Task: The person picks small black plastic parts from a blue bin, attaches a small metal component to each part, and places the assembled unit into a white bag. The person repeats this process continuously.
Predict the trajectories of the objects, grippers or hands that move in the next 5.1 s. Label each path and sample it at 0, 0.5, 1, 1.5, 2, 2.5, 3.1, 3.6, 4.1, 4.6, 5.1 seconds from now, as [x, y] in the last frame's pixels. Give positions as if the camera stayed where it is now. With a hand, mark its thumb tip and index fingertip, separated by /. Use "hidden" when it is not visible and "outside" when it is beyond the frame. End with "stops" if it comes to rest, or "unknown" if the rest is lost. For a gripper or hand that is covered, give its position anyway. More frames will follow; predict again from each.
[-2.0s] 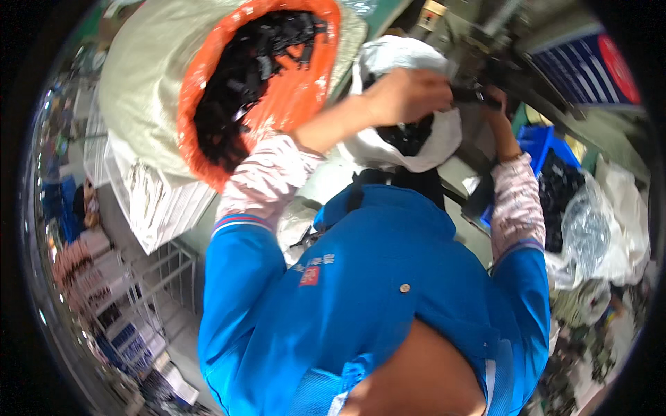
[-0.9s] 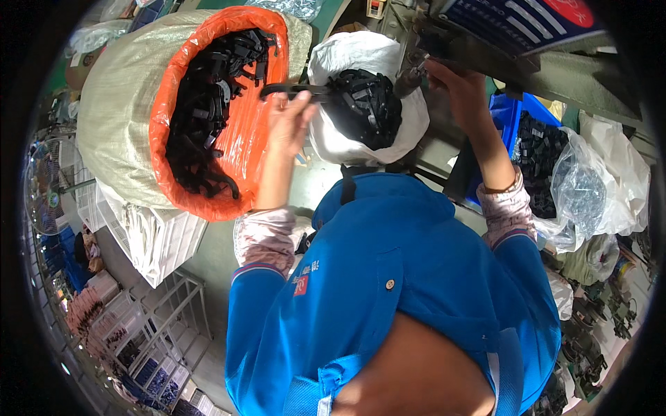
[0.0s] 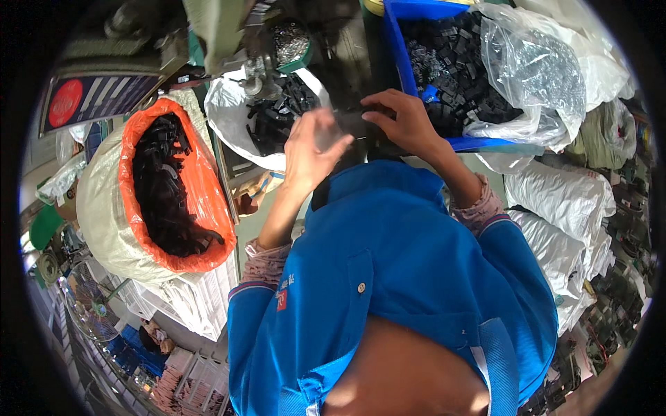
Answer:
curved black plastic lever: [343, 120] [362, 119] [403, 109] [404, 108] [403, 105] [402, 106] [378, 103] [347, 94] [327, 103] [321, 108] [342, 124]
small metal spring: hidden hidden [425, 105] [431, 101] [431, 104] [431, 105] [408, 99] [379, 79] [352, 87] [347, 78] [355, 75]
small black plastic cap: hidden hidden hidden hidden hidden hidden hidden [408, 72] [368, 81] [360, 71] [364, 63]
left hand: [348, 138]/[330, 117] [382, 122]/[376, 116] [421, 107]/[417, 96] [425, 106]/[423, 100] [427, 104]/[425, 103] [424, 101]/[425, 101] [400, 100]/[400, 94] [372, 86]/[369, 78] [350, 92]/[346, 87] [327, 92]/[327, 80] [349, 113]/[348, 94]
right hand: [365, 117]/[361, 104] [429, 98]/[426, 98] [433, 106]/[425, 102] [442, 104]/[436, 97] [438, 104]/[435, 98] [440, 97]/[437, 92] [456, 48]/[450, 42] [427, 73]/[414, 62] [380, 82]/[368, 73] [367, 66]/[352, 63] [374, 50]/[361, 48]

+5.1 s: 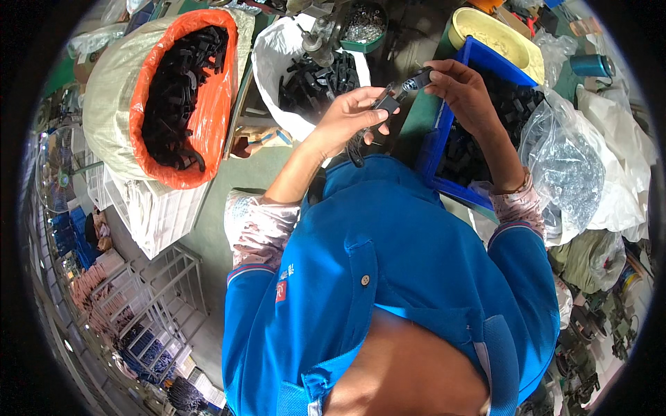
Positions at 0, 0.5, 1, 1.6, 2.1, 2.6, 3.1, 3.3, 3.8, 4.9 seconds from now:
curved black plastic lever: [373, 120] [383, 121] [394, 104] [377, 110] [363, 82] [330, 81] [310, 79] [303, 72] [302, 41] [334, 42]
small black plastic cap: [421, 79] [410, 94] [412, 93] [391, 100] [375, 66] [342, 70] [320, 70] hidden hidden hidden
short black plastic connector: hidden hidden hidden hidden [464, 27] [371, 66] [344, 65] [337, 60] [330, 33] [368, 39]
left hand: [385, 113]/[392, 97] [395, 119]/[402, 100] [407, 108]/[398, 92] [387, 106]/[376, 112] [373, 84]/[359, 89] [340, 90]/[325, 93] [317, 88]/[299, 89] [311, 82]/[294, 81] [297, 49]/[303, 26] [296, 46]/[295, 35]
right hand: [437, 74]/[427, 65] [421, 91]/[416, 82] [422, 94]/[415, 91] [463, 34]/[472, 39] [480, 25]/[471, 19] [388, 70]/[386, 60] [352, 73]/[350, 60] [339, 68]/[336, 55] [337, 43]/[334, 29] [399, 46]/[397, 32]

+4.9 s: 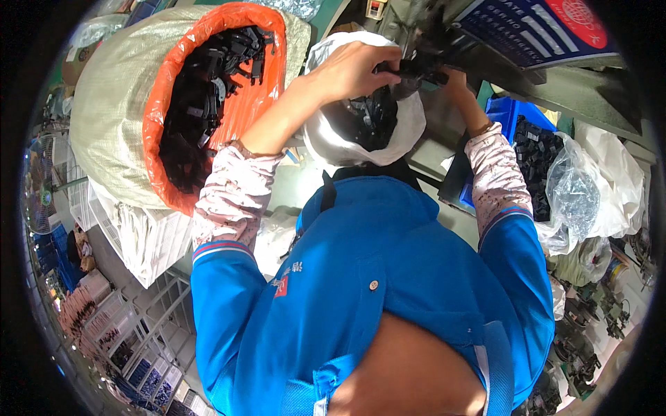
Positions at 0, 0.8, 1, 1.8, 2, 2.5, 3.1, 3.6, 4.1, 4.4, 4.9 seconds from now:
curved black plastic lever: hidden hidden [219, 140] [261, 124] [341, 132] [474, 189] [471, 174] [469, 155] [469, 154] stops
small metal spring: hidden hidden hidden hidden hidden hidden hidden hidden [493, 156] [488, 150] [480, 143]
small black plastic cap: hidden hidden hidden hidden hidden hidden [482, 178] [477, 146] [479, 145] [483, 144] [488, 148]
left hand: [393, 80]/[393, 66] [200, 137]/[183, 141] [207, 132]/[203, 136] [263, 122]/[261, 118] [348, 111]/[340, 108] [480, 197]/[483, 185] [485, 190]/[481, 170] [485, 168]/[486, 153] [482, 164]/[482, 150] [487, 159]/[487, 140] [477, 150]/[480, 143]
right hand: [439, 79]/[438, 65] [448, 62]/[448, 56] [445, 73]/[441, 66] [402, 68]/[400, 65] [442, 114]/[443, 103] [501, 179]/[503, 171] [497, 175]/[493, 169] [500, 170]/[498, 163] [505, 160]/[499, 152] [499, 157]/[496, 140] [502, 154]/[494, 142]

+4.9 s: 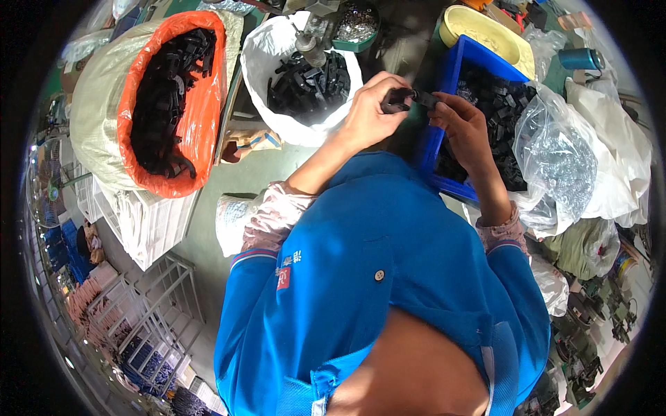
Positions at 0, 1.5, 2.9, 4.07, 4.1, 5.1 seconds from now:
curved black plastic lever: [392, 102] [389, 125] [384, 129] [309, 78] [311, 78] [301, 42]
small black plastic cap: [426, 100] [427, 92] [402, 110] [322, 68] [322, 69] hidden
short black plastic connector: hidden hidden hidden [350, 59] [348, 59] [331, 30]
left hand: [406, 102]/[406, 93] [406, 119]/[412, 103] [395, 128]/[382, 133] [321, 87]/[303, 91] [320, 86]/[301, 91] [298, 49]/[297, 38]
right hand: [443, 105]/[435, 94] [439, 88]/[432, 81] [446, 33]/[447, 31] [356, 65]/[351, 53] [353, 65]/[348, 53] [348, 39]/[347, 29]

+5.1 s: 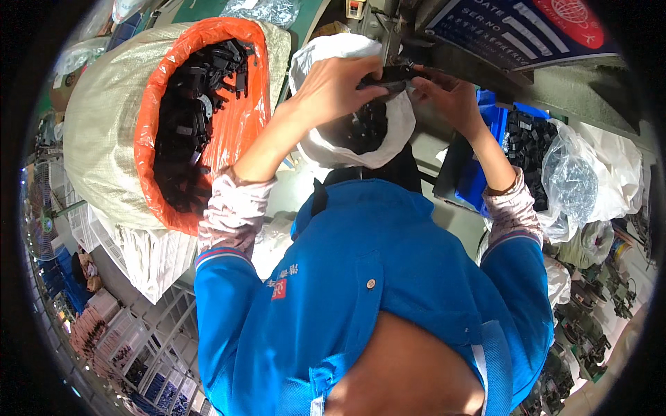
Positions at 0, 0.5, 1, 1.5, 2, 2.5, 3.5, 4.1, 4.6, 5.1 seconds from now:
curved black plastic lever: hidden hidden hidden hidden [264, 114] [395, 142] [477, 158] [462, 153] [497, 149] [496, 155]
small black plastic cap: hidden hidden hidden hidden hidden hidden [492, 167] [476, 162] [504, 156] hidden
left hand: [382, 90]/[379, 77] [378, 93]/[374, 83] [371, 112]/[370, 101] [208, 142]/[204, 131] [241, 112]/[241, 97] [385, 121]/[404, 120] [494, 172]/[491, 155] [477, 161]/[476, 149] [508, 162]/[507, 150] [509, 166]/[506, 157]
right hand: [420, 82]/[417, 71] [421, 73]/[416, 57] [430, 56]/[433, 47] [430, 58]/[435, 54] [409, 73]/[404, 71] [454, 121]/[455, 112] [494, 179]/[491, 169] [477, 159]/[474, 150] [515, 166]/[506, 160] [521, 168]/[521, 160]

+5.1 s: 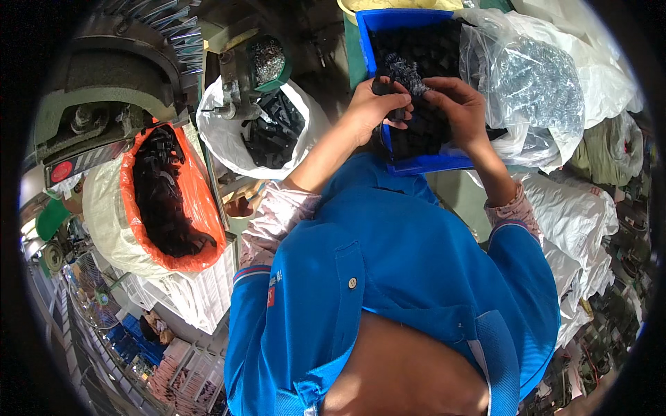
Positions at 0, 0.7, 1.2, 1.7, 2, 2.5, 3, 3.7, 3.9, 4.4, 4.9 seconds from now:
curved black plastic lever: [387, 96] [391, 104] [390, 107] [374, 103] [371, 103] [353, 103] [347, 102] [349, 133] [354, 135] [363, 128] [366, 123]
small black plastic cap: hidden hidden hidden [392, 99] [391, 98] [381, 95] [385, 90] [388, 77] stops
small metal spring: [419, 90] [416, 98] [415, 106] [406, 93] [400, 95] [381, 87] [370, 89] [376, 88] [377, 96] hidden hidden
left hand: [409, 99]/[405, 91] [411, 106]/[411, 104] [412, 109]/[412, 104] [397, 110]/[395, 93] [397, 111]/[392, 94] [386, 102]/[374, 79] [366, 98]/[362, 94] [364, 116]/[370, 99] [374, 123]/[380, 105] [380, 123]/[383, 102] [384, 117]/[385, 98]
right hand: [429, 93]/[426, 83] [425, 96]/[423, 84] [425, 101]/[419, 101] [418, 94]/[411, 88] [411, 101]/[405, 88] [406, 93]/[390, 92] [401, 90]/[390, 82] [404, 67]/[394, 61] [399, 73]/[393, 67] [399, 74]/[393, 68] [402, 69]/[395, 65]

